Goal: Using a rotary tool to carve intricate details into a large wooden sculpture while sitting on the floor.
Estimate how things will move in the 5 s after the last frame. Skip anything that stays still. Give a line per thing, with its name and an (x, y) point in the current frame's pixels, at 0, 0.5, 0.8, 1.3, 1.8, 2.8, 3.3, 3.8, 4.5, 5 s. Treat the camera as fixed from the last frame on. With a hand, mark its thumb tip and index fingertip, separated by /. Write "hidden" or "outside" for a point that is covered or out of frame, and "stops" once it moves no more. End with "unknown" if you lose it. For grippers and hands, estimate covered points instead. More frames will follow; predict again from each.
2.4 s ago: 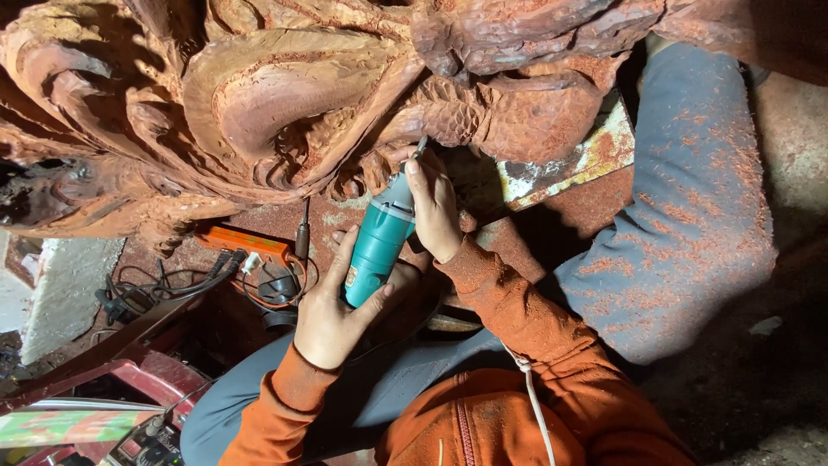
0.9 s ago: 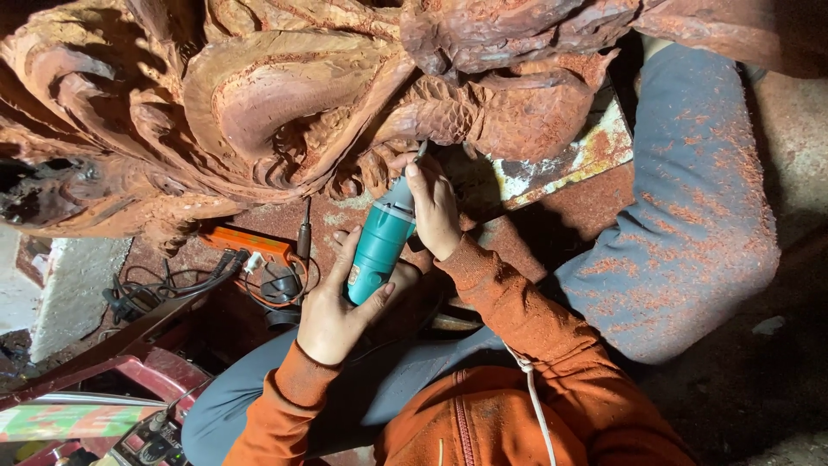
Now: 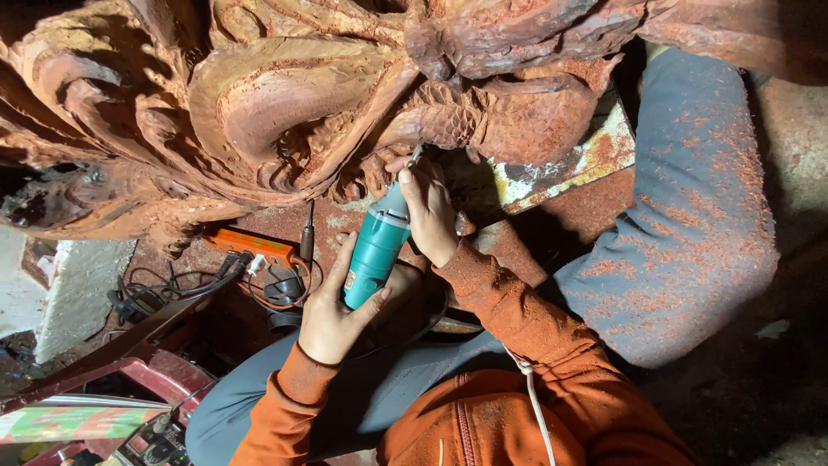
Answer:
teal rotary carving tool: (382, 239) (377, 224) (376, 219) (378, 210) (376, 213) (364, 197) stops
left hand: (393, 293)/(355, 230) (391, 282)/(350, 217) (392, 278)/(344, 213) (392, 269)/(349, 197) (391, 270)/(344, 199) (366, 276)/(321, 185) (369, 269)/(328, 176) (370, 274)/(330, 181) (363, 271)/(327, 180) (355, 271)/(322, 179)
right hand: (406, 171)/(386, 178) (408, 149)/(381, 165) (401, 141)/(390, 180) (413, 135)/(391, 168) (412, 141)/(381, 164) (410, 123)/(360, 154) (415, 126)/(365, 145) stops

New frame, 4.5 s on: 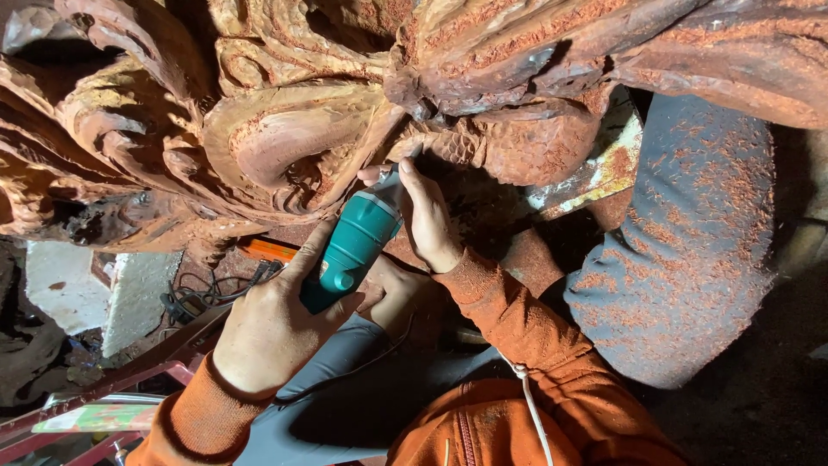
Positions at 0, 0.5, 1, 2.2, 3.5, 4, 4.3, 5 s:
left hand: (357, 300)/(324, 217) (350, 300)/(319, 217) (358, 303)/(322, 221) (359, 315)/(323, 244) (340, 301)/(313, 217) (354, 308)/(321, 224) (362, 308)/(324, 227) (362, 312)/(328, 229)
right hand: (410, 164)/(366, 178) (405, 161)/(362, 178) (408, 164)/(364, 180) (399, 178)/(364, 189) (399, 164)/(357, 183) (403, 170)/(361, 181) (405, 171)/(363, 180) (411, 175)/(368, 180)

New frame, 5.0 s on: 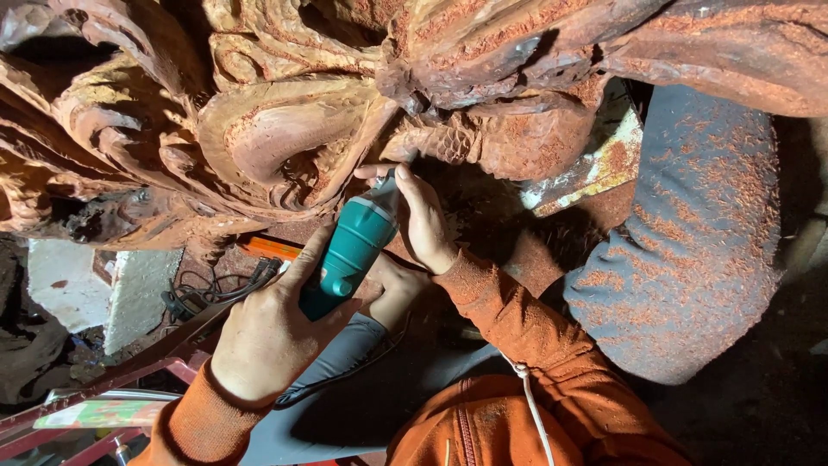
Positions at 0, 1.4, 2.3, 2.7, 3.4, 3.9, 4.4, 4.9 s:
left hand: (357, 309)/(322, 225) (365, 319)/(331, 246) (370, 312)/(334, 246) (373, 304)/(338, 238) (371, 305)/(338, 240) (371, 302)/(334, 236) (340, 301)/(307, 224) (345, 302)/(312, 222)
right hand: (406, 170)/(363, 175) (394, 183)/(367, 184) (386, 183)/(363, 188) (392, 179)/(366, 182) (393, 182)/(370, 178) (389, 179)/(362, 177) (393, 168)/(358, 177) (398, 167)/(360, 175)

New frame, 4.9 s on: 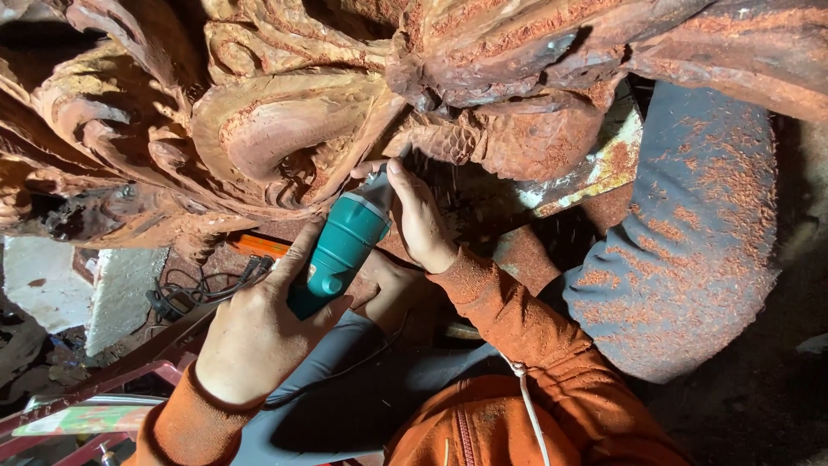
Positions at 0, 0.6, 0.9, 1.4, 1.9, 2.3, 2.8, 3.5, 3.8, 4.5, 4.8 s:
teal rotary carving tool: (349, 233) (356, 240) (359, 242) (362, 247) (372, 249) (369, 248) (369, 251) (379, 249) (382, 249) (366, 248) (367, 249)
left hand: (344, 303)/(309, 220) (363, 306)/(315, 230) (362, 309)/(318, 232) (360, 312)/(320, 238) (369, 313)/(337, 244) (365, 312)/(335, 241) (370, 311)/(342, 244) (392, 300)/(357, 242) (398, 297)/(355, 241) (372, 308)/(342, 240) (367, 315)/(331, 243)
right hand: (398, 164)/(358, 172) (398, 171)/(358, 178) (401, 173)/(361, 176) (405, 177)/(365, 177) (405, 181)/(370, 176) (407, 181)/(371, 176) (400, 185)/(374, 172) (398, 179)/(381, 171) (395, 181)/(377, 175) (400, 183)/(376, 182) (399, 180)/(369, 175)

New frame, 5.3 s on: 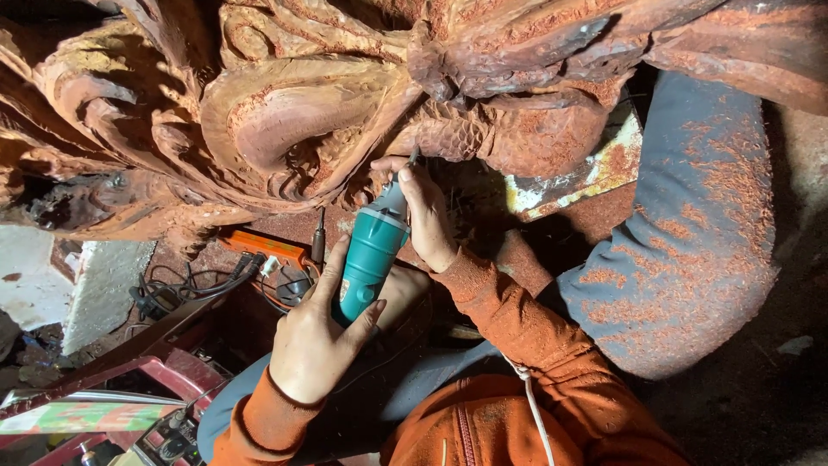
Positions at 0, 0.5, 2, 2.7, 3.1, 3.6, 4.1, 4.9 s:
teal rotary carving tool: (375, 242) (379, 246) (374, 228) (353, 216) (354, 211) (341, 215) stops
left hand: (376, 311)/(339, 237) (384, 314)/(343, 240) (374, 286)/(349, 220) (333, 272)/(326, 205) (340, 264)/(333, 200) (338, 280)/(315, 203) (329, 284)/(312, 206) (340, 275)/(306, 203)
right hand: (406, 174)/(376, 171) (406, 177)/(377, 175) (405, 182)/(399, 184) (406, 170)/(393, 188) (404, 158)/(386, 171) (358, 146)/(353, 141) (372, 147)/(346, 160) (389, 140)/(355, 165)

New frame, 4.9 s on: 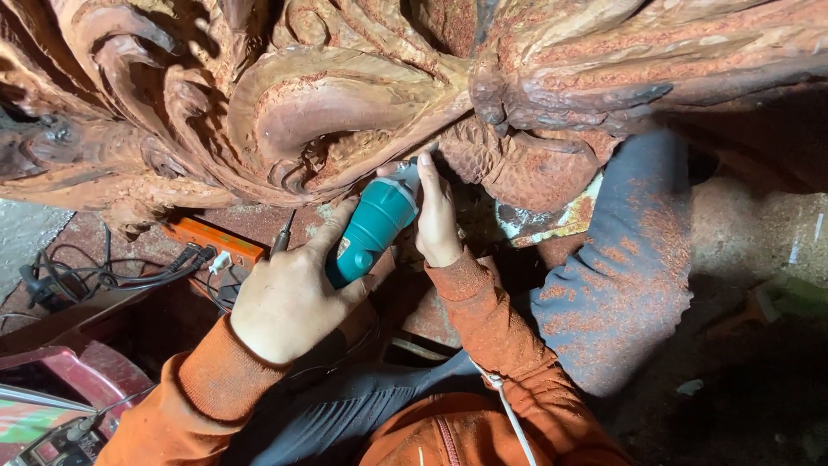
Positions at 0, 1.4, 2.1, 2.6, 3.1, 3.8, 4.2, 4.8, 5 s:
teal rotary carving tool: (379, 220) (380, 223) (374, 228) (371, 217) (370, 219) (376, 223) (377, 223) (373, 238) (381, 244)
left hand: (375, 276)/(341, 201) (358, 289)/(348, 205) (353, 297)/(342, 215) (351, 286)/(338, 201) (351, 289)/(335, 207) (359, 294)/(338, 205) (360, 293)/(340, 206) (352, 306)/(343, 223) (372, 305)/(354, 230)
right hand: (430, 157)/(386, 174) (436, 164)/(391, 179) (427, 168)/(381, 189) (428, 163)/(397, 170) (424, 163)/(390, 183) (429, 165)/(380, 175) (431, 166)/(382, 173) (427, 180)/(387, 181) (420, 180)/(390, 178)

